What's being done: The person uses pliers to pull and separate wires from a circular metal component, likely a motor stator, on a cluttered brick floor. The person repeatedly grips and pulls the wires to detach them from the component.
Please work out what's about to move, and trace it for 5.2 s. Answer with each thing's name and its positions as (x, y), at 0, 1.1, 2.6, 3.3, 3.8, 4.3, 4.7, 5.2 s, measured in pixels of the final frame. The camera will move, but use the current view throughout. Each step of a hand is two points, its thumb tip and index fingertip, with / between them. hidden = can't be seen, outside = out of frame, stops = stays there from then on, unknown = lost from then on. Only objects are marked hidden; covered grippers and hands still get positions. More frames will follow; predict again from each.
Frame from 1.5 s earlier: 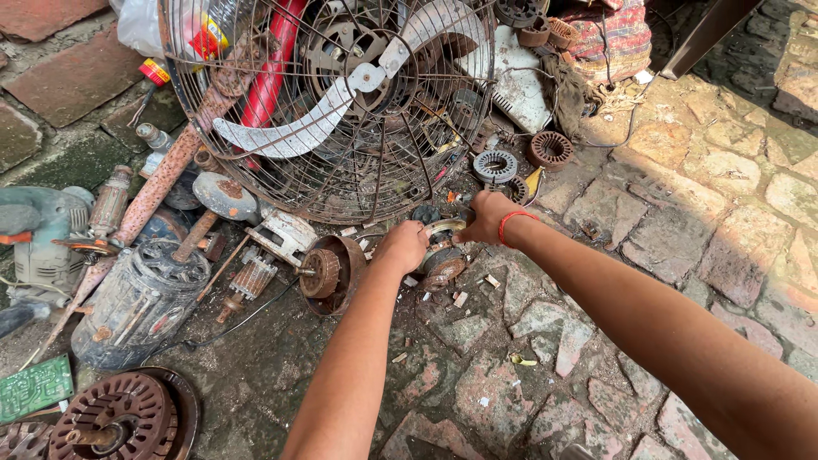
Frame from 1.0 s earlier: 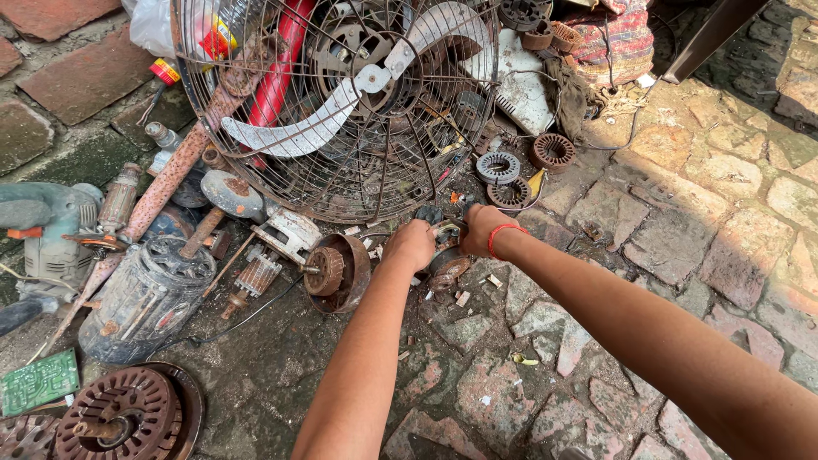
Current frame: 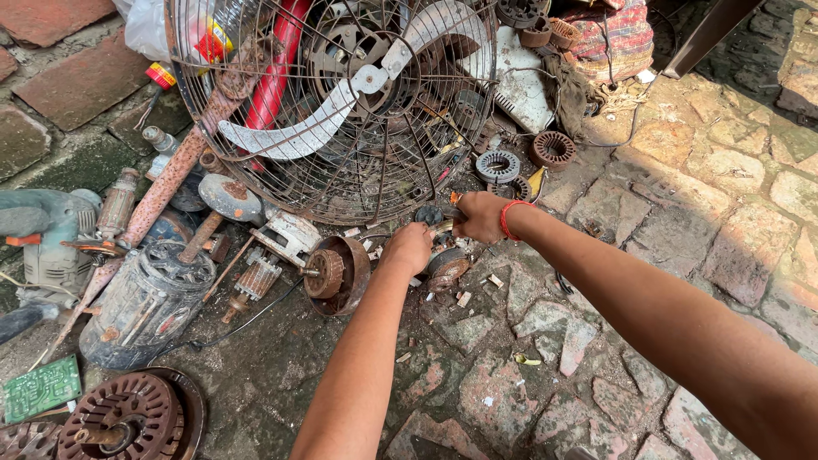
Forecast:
small motor with cream housing and rusty round end: (445, 257) (441, 255) (422, 246) (427, 245) (432, 244) (440, 241) (444, 244) (443, 248)
dark metal pliers: (447, 222) (468, 219) (446, 246) (455, 258) hidden hidden hidden hidden
left hand: (430, 232)/(422, 226) (420, 238)/(416, 245) (401, 233)/(399, 240) (403, 230)/(404, 238) (409, 229)/(410, 235) (417, 224)/(413, 219) (423, 227)/(420, 219) (423, 227)/(420, 218)
right hand: (451, 232)/(466, 230) (457, 247)/(479, 254) (430, 279)/(462, 248) (473, 275)/(468, 256) (460, 269)/(473, 249) (474, 276)/(482, 256) (487, 276)/(488, 248) (520, 279)/(517, 258)

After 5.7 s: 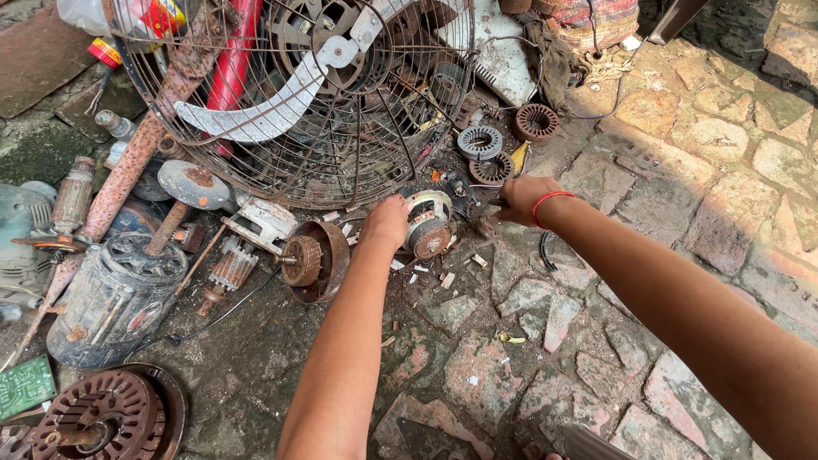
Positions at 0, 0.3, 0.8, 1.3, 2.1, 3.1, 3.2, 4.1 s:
dark metal pliers: (488, 199) (454, 214) (454, 198) (437, 216) (449, 221) (486, 189) (493, 168) (427, 210)
left hand: (406, 208)/(400, 199) (396, 206)/(391, 204) (397, 207)/(390, 207) (387, 207)/(380, 207) (396, 206)/(389, 203) (403, 210)/(398, 206) (403, 210)/(398, 212) (417, 215)/(413, 230)
right hand: (500, 222)/(508, 208) (453, 249)/(461, 225) (434, 249)/(453, 223) (442, 230)/(452, 221) (455, 236)/(461, 223) (485, 207)/(507, 203) (491, 179)/(515, 173) (433, 239)/(438, 213)

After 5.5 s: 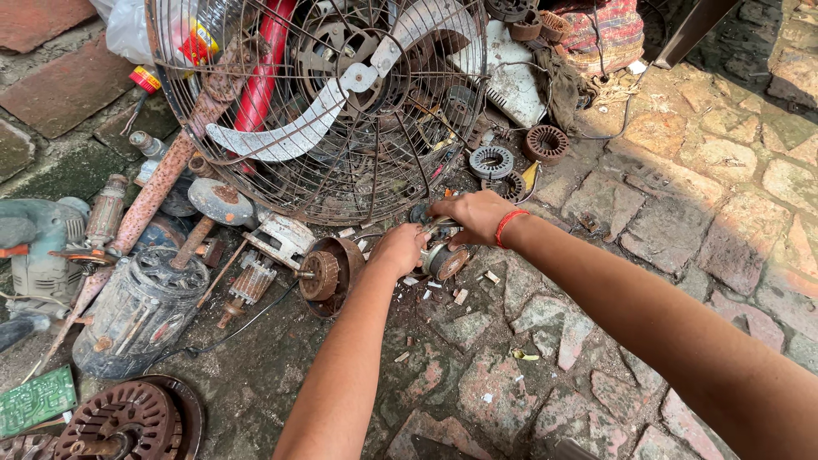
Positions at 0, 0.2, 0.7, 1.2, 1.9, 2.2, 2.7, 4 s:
dark metal pliers: (441, 222) (441, 221) (433, 221) (443, 215) (439, 211) (439, 212) (439, 212) (456, 202)
left hand: (426, 237)/(422, 241) (426, 236)/(421, 239) (433, 240)/(414, 230) (440, 236)/(421, 229) (448, 251)/(425, 228) (445, 256)/(421, 220) (441, 261)/(425, 228) (449, 250)/(438, 218)
right hand: (454, 249)/(431, 215) (453, 249)/(434, 220) (442, 238)/(437, 220) (445, 239)/(449, 223) (445, 233)/(443, 212) (443, 233)/(441, 210) (446, 237)/(443, 212) (442, 227)/(450, 212)

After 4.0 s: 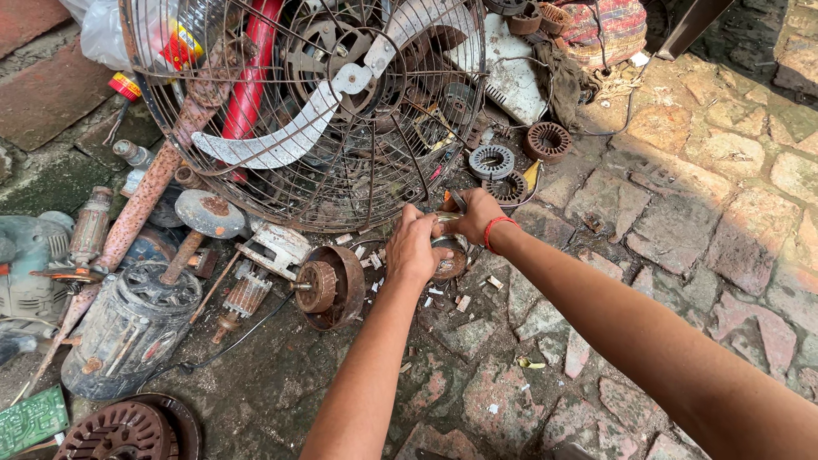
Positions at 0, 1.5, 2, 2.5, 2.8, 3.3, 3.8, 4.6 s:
dark metal pliers: (455, 204) (441, 215) (448, 214) (442, 218) (436, 217) (438, 210) stops
left hand: (449, 256)/(436, 223) (435, 266)/(418, 237) (436, 264)/(423, 240) (437, 266)/(421, 232) (431, 264)/(416, 234) (434, 259)/(419, 231) (438, 263)/(421, 230) (434, 258)/(419, 235)
right hand: (441, 231)/(448, 214) (425, 238)/(430, 220) (438, 245)/(433, 215) (430, 238)/(436, 219) (428, 242)/(423, 217) (431, 243)/(428, 211) (429, 234)/(439, 219) (426, 242)/(426, 210)

